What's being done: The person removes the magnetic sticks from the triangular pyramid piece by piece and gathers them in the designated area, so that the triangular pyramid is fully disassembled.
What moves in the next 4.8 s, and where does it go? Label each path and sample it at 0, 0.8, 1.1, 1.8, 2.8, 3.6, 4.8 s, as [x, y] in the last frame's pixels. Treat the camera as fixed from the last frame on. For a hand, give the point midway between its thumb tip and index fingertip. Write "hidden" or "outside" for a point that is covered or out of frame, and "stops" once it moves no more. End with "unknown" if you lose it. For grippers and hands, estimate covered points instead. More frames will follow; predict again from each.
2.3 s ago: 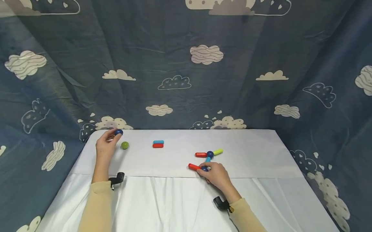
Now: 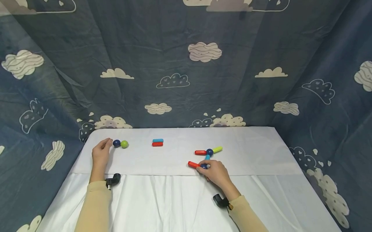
red magnetic stick: [194, 165] [194, 165] [194, 165] [192, 164] [192, 166] [189, 162] [158, 148]
left hand: [117, 138] [141, 136] [169, 146] [195, 161] [195, 164] [193, 161] [161, 147]

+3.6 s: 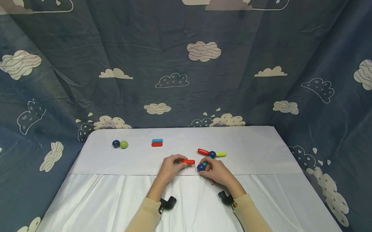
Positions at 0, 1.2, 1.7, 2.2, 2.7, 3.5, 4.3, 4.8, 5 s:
red magnetic stick: [188, 162] [158, 148] stops
yellow-green magnetic stick: [221, 154] [221, 154] [221, 154] [221, 154] [221, 154] [221, 154] [223, 162] [226, 164] [226, 164]
left hand: [192, 161] [161, 147] [159, 147] [159, 147] [167, 148] [203, 166] stops

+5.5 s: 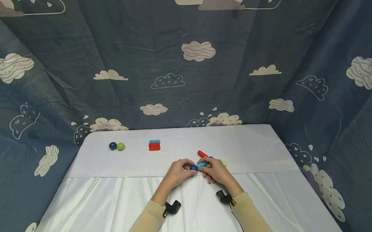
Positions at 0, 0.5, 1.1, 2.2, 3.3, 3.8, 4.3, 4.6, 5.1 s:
dark blue magnetic ball: [194, 168] [192, 166] [169, 149] [111, 141] [104, 146] stops
left hand: [201, 167] [199, 164] [176, 147] [117, 139] [109, 145] [110, 145] [110, 145] [110, 145] [106, 144]

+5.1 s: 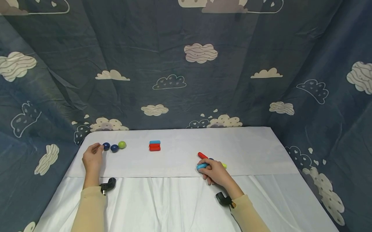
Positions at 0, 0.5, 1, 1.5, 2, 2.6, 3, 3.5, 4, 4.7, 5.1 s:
red magnetic stick: [202, 156] [202, 156] [201, 157] [192, 161] [185, 167] [184, 168] [186, 169] [188, 172] [186, 168] stops
yellow-green magnetic stick: [224, 166] [224, 166] [223, 165] [214, 167] [204, 168] [203, 163] [202, 163] [200, 158] stops
dark blue magnetic ball: [211, 159] [211, 159] [210, 160] [201, 164] [194, 168] [194, 167] [195, 165] [196, 166] stops
light blue magnetic stick: [202, 166] [202, 166] [201, 167] [194, 172] [188, 178] [191, 177] [195, 176] [199, 178] [199, 180] stops
left hand: [106, 144] [107, 137] [146, 141] [180, 155] [188, 164] [188, 165] [191, 168] [193, 172] [190, 167] stops
right hand: [203, 167] [203, 167] [202, 168] [195, 174] [190, 180] [195, 169] [200, 164] [200, 165] [199, 167] stops

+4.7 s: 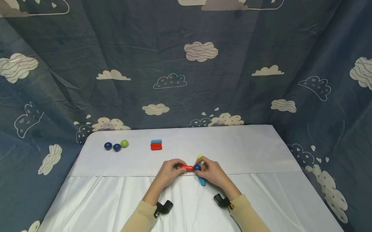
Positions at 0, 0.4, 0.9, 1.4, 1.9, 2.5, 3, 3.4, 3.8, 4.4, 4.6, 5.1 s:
red magnetic stick: [187, 168] [188, 168] [181, 161] [161, 151] [156, 149] stops
yellow-green magnetic stick: [201, 158] [201, 157] [200, 157] [200, 157] [201, 157] [201, 157] [201, 157] [199, 157] [193, 159] [184, 165] stops
light blue magnetic stick: [202, 180] [202, 180] [202, 180] [202, 180] [202, 180] [202, 180] [202, 180] [202, 180] [200, 181] [200, 172] stops
left hand: [192, 166] [193, 166] [186, 161] [165, 150] [158, 149] [158, 150] [157, 149] [170, 151] [187, 159] [189, 161] [189, 163] [190, 165]

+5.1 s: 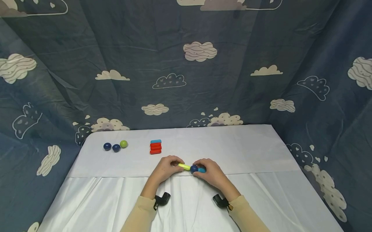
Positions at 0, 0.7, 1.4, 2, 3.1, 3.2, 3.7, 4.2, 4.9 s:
yellow-green magnetic stick: [184, 166] [186, 167] [185, 165] [166, 153] [157, 154] stops
left hand: [189, 165] [190, 166] [189, 164] [170, 152] [159, 153] [159, 153] [159, 153] [162, 151] [186, 159]

